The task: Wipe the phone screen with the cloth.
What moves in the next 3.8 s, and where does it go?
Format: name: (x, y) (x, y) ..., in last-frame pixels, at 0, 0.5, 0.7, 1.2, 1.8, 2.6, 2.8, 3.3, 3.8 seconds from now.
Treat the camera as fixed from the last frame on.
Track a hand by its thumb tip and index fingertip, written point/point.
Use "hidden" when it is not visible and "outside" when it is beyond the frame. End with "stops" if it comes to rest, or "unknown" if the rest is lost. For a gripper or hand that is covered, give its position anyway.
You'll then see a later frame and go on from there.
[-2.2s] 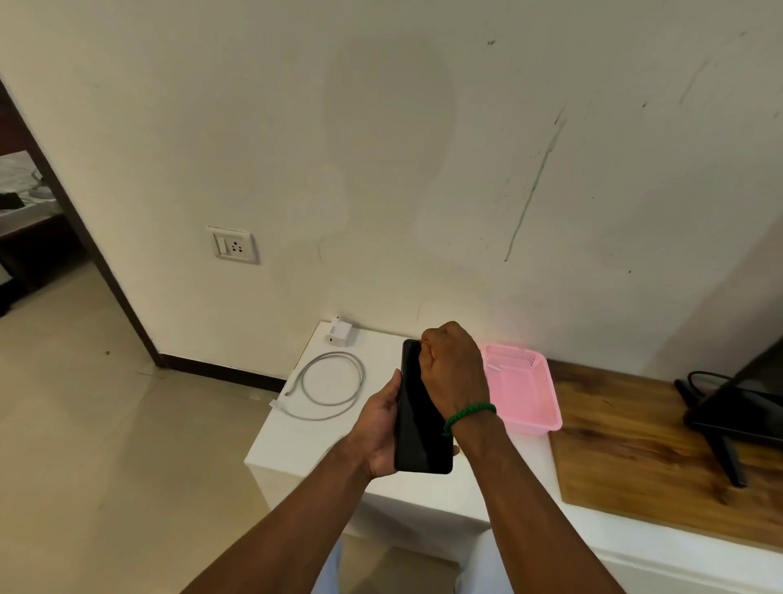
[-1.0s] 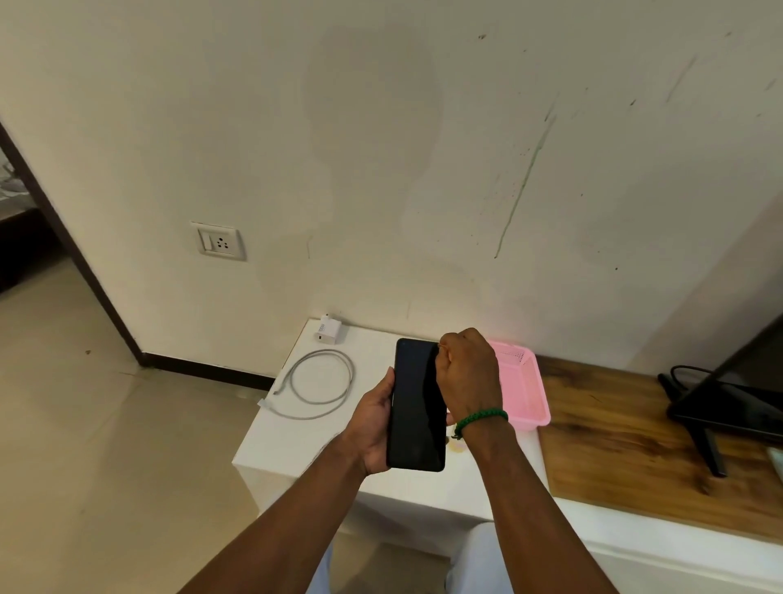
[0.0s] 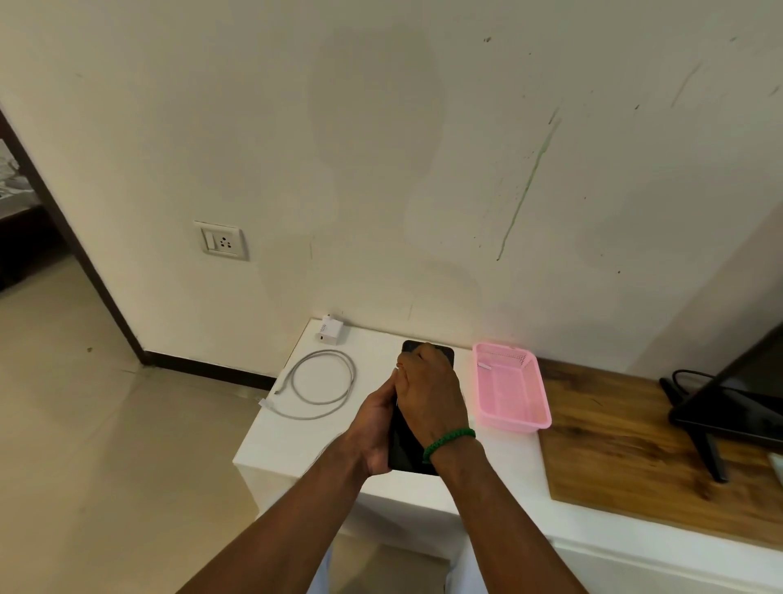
right hand: (408, 365)/(403, 369) (424, 342)/(422, 354) (420, 346)/(416, 356) (418, 360)/(415, 366) (414, 363)/(411, 366) (444, 359)/(441, 366) (455, 355)/(450, 363) (419, 366)/(420, 366) (414, 368)/(416, 367)

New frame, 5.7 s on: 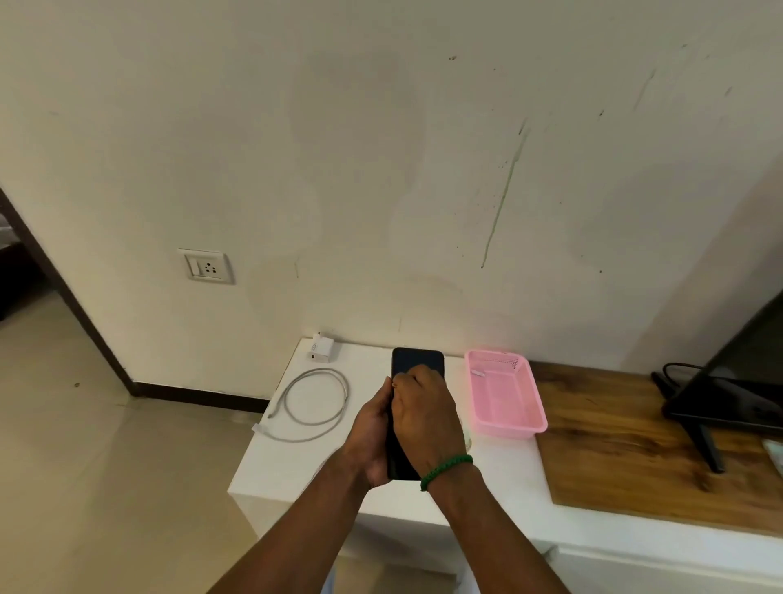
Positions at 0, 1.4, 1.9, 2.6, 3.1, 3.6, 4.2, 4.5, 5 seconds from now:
black smartphone: (416, 413) (422, 423) (421, 418) (423, 422) (421, 422) (424, 423) (425, 430) (421, 423) (421, 420)
left hand: (394, 383)/(432, 395) (399, 387)/(438, 404) (394, 383)/(437, 400) (401, 385)/(445, 403) (396, 384)/(436, 403) (404, 388)/(443, 407) (418, 388)/(446, 407) (406, 387)/(442, 404) (397, 385)/(438, 403)
right hand: (402, 389)/(397, 383) (435, 371)/(432, 380) (434, 394)/(428, 399) (455, 359)/(451, 366) (445, 405)/(443, 405) (455, 366)/(453, 375) (412, 391)/(411, 386) (418, 385)/(415, 388) (443, 378)/(440, 382)

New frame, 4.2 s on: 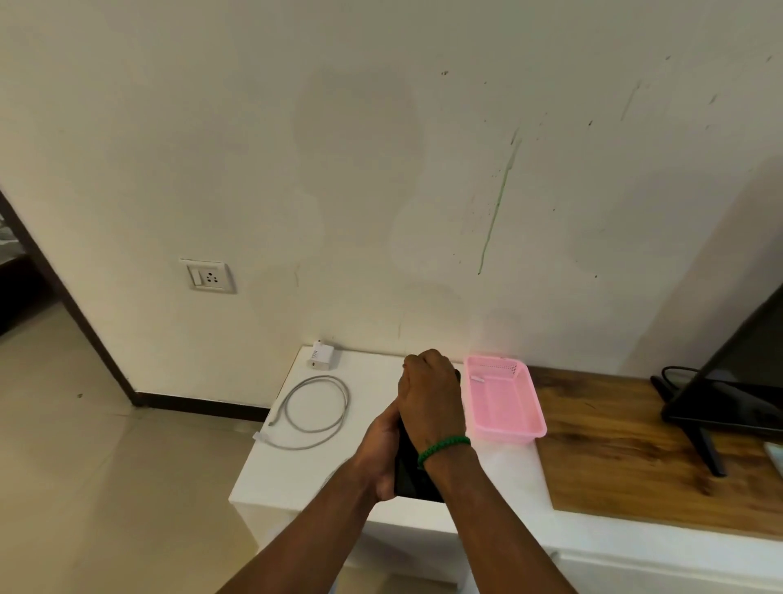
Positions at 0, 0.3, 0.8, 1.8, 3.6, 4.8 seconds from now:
black smartphone: (422, 435) (419, 427) (418, 424) (416, 421) (415, 416) (414, 415)
left hand: (415, 393)/(443, 412) (403, 392)/(439, 408) (395, 390)/(435, 408) (388, 389)/(431, 402) (397, 383)/(436, 392) (395, 382)/(434, 395)
right hand: (409, 396)/(408, 391) (414, 389)/(412, 392) (439, 382)/(436, 387) (434, 393)/(434, 392) (389, 412)/(395, 406) (410, 411)/(414, 413)

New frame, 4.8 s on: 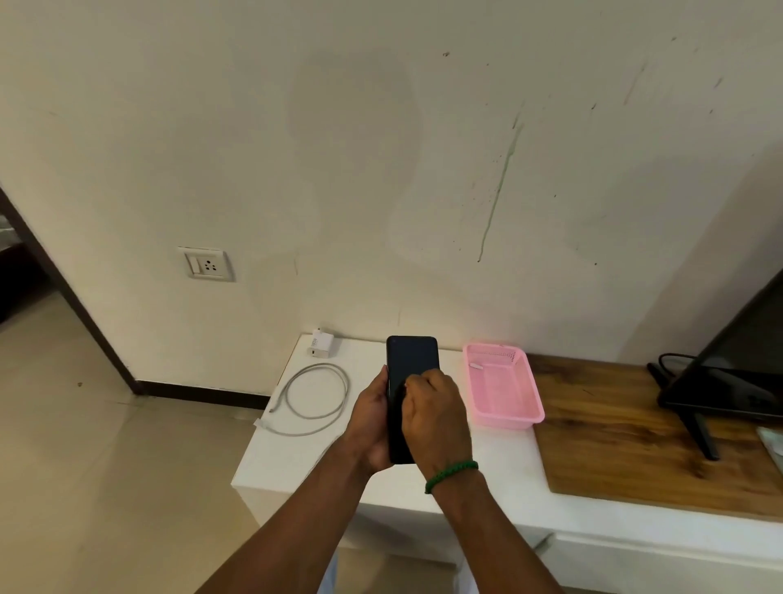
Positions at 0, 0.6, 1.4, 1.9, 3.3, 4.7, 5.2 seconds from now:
right hand: (410, 396)/(414, 397) (391, 405)/(398, 396) (425, 403)/(429, 399) (414, 376)/(411, 385) (404, 404)/(410, 403) (379, 438)/(390, 424) (433, 400)/(434, 399)

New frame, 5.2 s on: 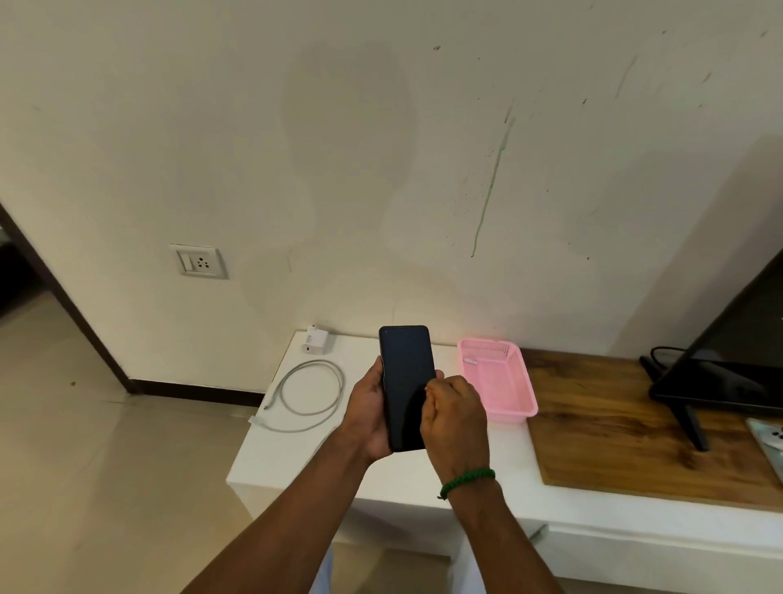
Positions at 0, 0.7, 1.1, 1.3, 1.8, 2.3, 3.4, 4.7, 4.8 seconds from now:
black smartphone: (409, 387) (406, 387) (403, 383) (402, 382) (400, 376) (400, 375) (395, 369) stops
left hand: (389, 356)/(432, 370) (384, 359)/(427, 369) (378, 354)/(424, 363) (376, 353)/(423, 363) (374, 352)/(419, 360) (374, 348)/(420, 354) (369, 342)/(416, 349) stops
right hand: (426, 395)/(427, 394) (373, 433)/(382, 420) (420, 403)/(423, 403) (420, 402)/(424, 400) (365, 436)/(376, 422) (424, 405)/(426, 408) (420, 414)/(425, 411) (425, 414)/(426, 415) (426, 416)/(426, 416)

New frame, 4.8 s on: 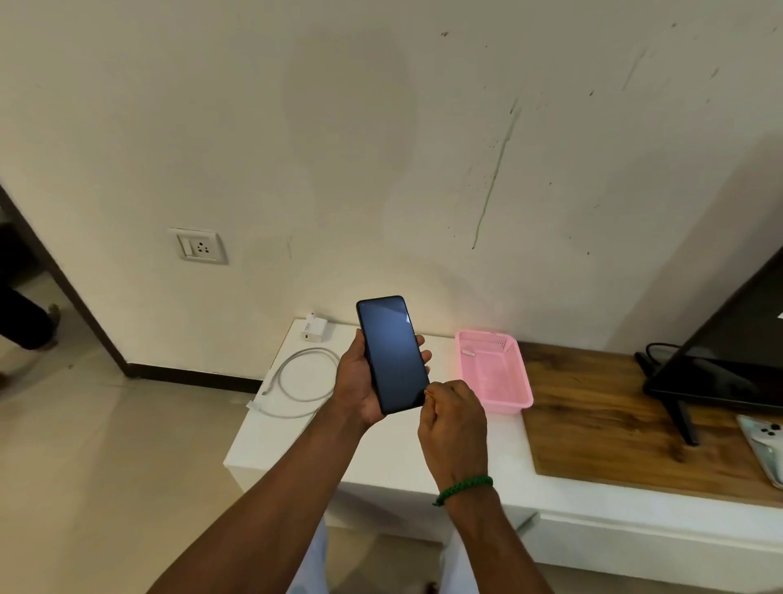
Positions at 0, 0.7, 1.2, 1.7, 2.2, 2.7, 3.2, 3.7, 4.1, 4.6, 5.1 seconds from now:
black smartphone: (393, 354) (403, 366) (421, 387) (424, 392) (430, 393) (433, 391) (431, 384) (420, 360) (412, 357) (407, 356) (404, 355)
left hand: (370, 326)/(413, 333) (374, 338)/(420, 349) (394, 354)/(437, 370) (401, 357)/(441, 378) (408, 356)/(444, 373) (424, 352)/(451, 370) (424, 350)/(454, 362) (386, 334)/(436, 349) (392, 323)/(435, 338) (390, 322)/(430, 336) (384, 323)/(424, 334)
right hand: (424, 402)/(424, 402) (431, 369)/(431, 381) (450, 332)/(448, 345) (453, 329)/(452, 340) (445, 348)/(441, 349) (426, 350)/(419, 346) (421, 346)/(412, 347) (388, 368)/(393, 368) (385, 391)/(383, 403) (399, 398)/(388, 411) (433, 420)/(435, 405)

